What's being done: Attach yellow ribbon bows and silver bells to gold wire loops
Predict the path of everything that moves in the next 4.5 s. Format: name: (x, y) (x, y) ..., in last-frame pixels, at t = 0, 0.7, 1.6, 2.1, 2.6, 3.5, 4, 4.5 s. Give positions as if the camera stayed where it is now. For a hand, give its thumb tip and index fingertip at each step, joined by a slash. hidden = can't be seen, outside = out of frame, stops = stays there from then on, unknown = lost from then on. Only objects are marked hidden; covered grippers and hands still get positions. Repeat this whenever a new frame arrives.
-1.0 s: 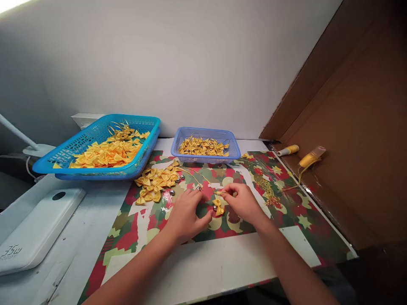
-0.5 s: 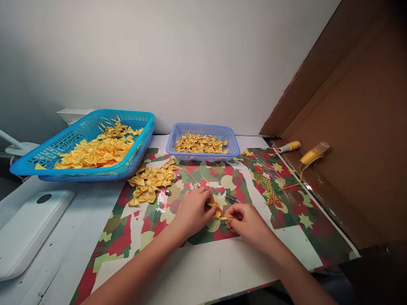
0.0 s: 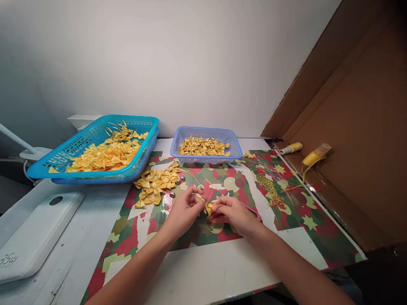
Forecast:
yellow ribbon bow with silver bell and gold loop: (209, 208) (209, 200) (207, 202) (210, 203) (209, 203) (210, 200) (215, 207) (207, 196)
left hand: (205, 201)/(204, 195) (210, 200)/(209, 191) (211, 207)/(207, 208) (209, 203)/(207, 211) (205, 206)/(200, 216) (209, 198)/(206, 206) (214, 210)/(212, 215) (208, 193)/(204, 199)
right hand: (210, 208)/(214, 211) (211, 199)/(214, 206) (212, 205)/(214, 206) (210, 203)/(211, 205) (213, 200)/(209, 196) (230, 199)/(226, 209) (239, 192)/(238, 201) (226, 204)/(225, 216)

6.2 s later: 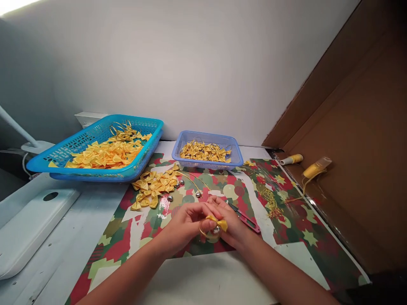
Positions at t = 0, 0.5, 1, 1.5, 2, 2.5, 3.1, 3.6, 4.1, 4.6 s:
yellow ribbon bow with silver bell and gold loop: (218, 224) (221, 237) (208, 203) (208, 203) (208, 203) (208, 204) (209, 205) (209, 207) stops
left hand: (218, 221)/(213, 227) (224, 238)/(220, 241) (207, 202)/(206, 202) (207, 202)/(204, 205) (206, 201)/(203, 204) (208, 202)/(204, 206) (207, 203)/(204, 206) (208, 204)/(205, 209) stops
right hand: (209, 200)/(211, 204) (216, 193)/(216, 199) (221, 211)/(218, 214) (219, 210)/(215, 218) (219, 210)/(215, 218) (220, 210)/(215, 219) (220, 210)/(217, 220) (220, 211)/(217, 221) stops

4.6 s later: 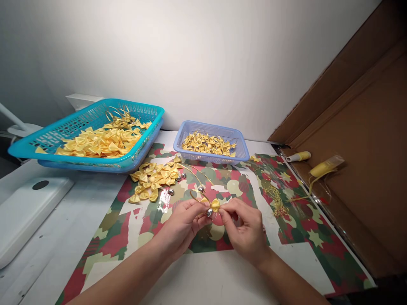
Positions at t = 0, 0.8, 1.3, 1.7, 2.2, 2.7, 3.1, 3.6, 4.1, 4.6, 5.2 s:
left hand: (214, 204)/(210, 208) (214, 202)/(211, 209) (216, 205)/(210, 212) (210, 196)/(206, 202) (211, 198)/(205, 209) (213, 205)/(211, 212) (213, 199)/(207, 205) (212, 198)/(208, 203) (215, 208)/(214, 211) (215, 210)/(213, 204) (210, 202)/(211, 202)
right hand: (224, 210)/(220, 219) (225, 210)/(219, 215) (219, 209)/(216, 218) (219, 204)/(215, 208) (219, 207)/(218, 210) (222, 205)/(214, 209) (243, 202)/(237, 205) (240, 205)/(234, 207) (242, 207)/(234, 206) (238, 200)/(234, 199) (223, 211)/(216, 213)

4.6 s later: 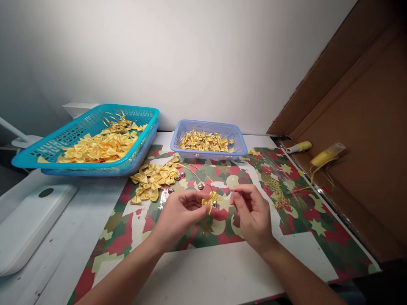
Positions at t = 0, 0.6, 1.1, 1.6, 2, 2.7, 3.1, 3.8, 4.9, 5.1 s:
left hand: (213, 206)/(212, 200) (209, 198)/(210, 199) (210, 201)/(211, 199) (210, 200)/(211, 198) (211, 200)/(209, 200) (211, 197)/(208, 200) (212, 199)/(209, 200) (213, 196)/(208, 198) stops
right hand: (236, 194)/(231, 194) (221, 206)/(215, 209) (221, 207)/(215, 212) (222, 206)/(217, 212) (220, 207)/(217, 214) (218, 208)/(216, 215) (218, 207)/(216, 214) (218, 205)/(216, 212) stops

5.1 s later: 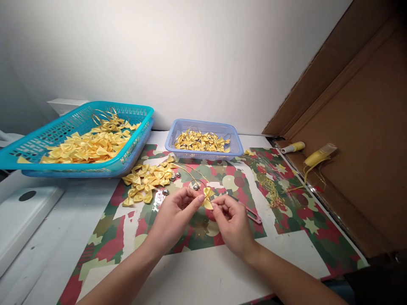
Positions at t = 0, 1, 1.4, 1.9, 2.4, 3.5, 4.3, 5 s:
left hand: (206, 195)/(203, 202) (206, 196)/(203, 204) (206, 198)/(202, 206) (202, 201)/(190, 213) (205, 200)/(200, 208) (206, 198)/(200, 209) (206, 203)/(204, 211) (204, 206)/(200, 213)
right hand: (212, 204)/(211, 212) (212, 207)/(212, 214) (212, 208)/(212, 215) (211, 209)/(209, 216) (210, 205)/(209, 213) (211, 203)/(208, 207) (215, 199)/(209, 201) (228, 191)/(223, 196)

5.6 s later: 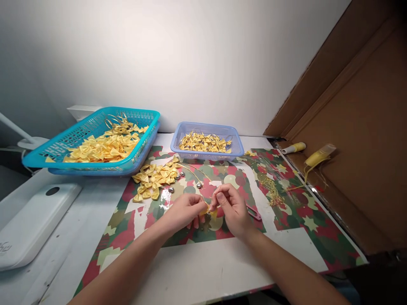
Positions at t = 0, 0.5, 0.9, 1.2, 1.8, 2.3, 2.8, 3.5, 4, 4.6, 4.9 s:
yellow ribbon bow with silver bell and gold loop: (209, 212) (206, 208) (206, 207) (199, 205) (197, 205) (198, 192) hidden hidden (202, 193) stops
left hand: (207, 208)/(204, 213) (203, 204)/(197, 210) (212, 191)/(209, 194) (209, 191)/(201, 202) (211, 192)/(202, 201) (205, 190)/(204, 180) (208, 192)/(205, 194) (205, 192)/(204, 199) (202, 186)/(201, 195) (204, 183)/(201, 191) (204, 187)/(199, 193)
right hand: (219, 193)/(214, 197) (216, 190)/(213, 194) (206, 182)/(203, 187) (208, 180)/(206, 184) (211, 179)/(209, 180) (207, 184)/(204, 188) (206, 186)/(202, 186) (208, 188)/(208, 196) (209, 186)/(208, 192) stops

